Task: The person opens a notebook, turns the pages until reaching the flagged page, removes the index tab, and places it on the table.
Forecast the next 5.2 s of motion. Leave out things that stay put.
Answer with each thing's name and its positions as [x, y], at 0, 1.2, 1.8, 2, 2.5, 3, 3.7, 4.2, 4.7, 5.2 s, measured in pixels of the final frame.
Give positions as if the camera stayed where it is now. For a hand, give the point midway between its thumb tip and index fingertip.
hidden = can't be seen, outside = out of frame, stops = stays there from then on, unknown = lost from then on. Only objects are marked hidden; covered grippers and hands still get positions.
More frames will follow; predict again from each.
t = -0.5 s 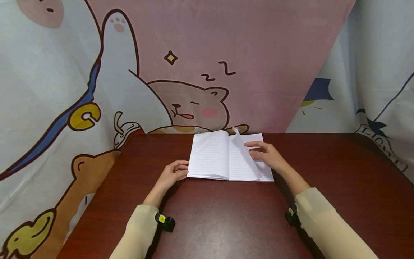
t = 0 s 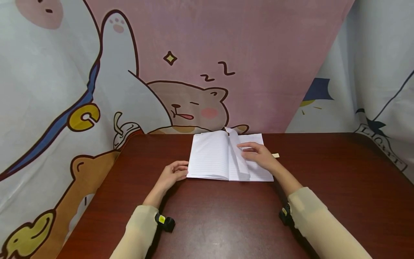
left hand: [193, 168] [193, 167] [192, 167] [188, 164] [191, 154] [202, 148] [216, 141] [225, 145] [230, 155] [230, 159]
right hand: [245, 151] [229, 156] [226, 163] [226, 162] [233, 156] [247, 148] [266, 141] [275, 141] [280, 143] [281, 149]

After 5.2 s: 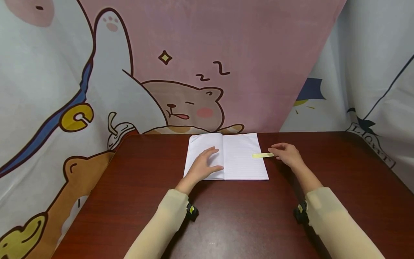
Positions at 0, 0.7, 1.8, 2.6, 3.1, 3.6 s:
yellow index tab: [263, 155] [263, 155] [263, 155] [266, 152] [271, 151] hidden

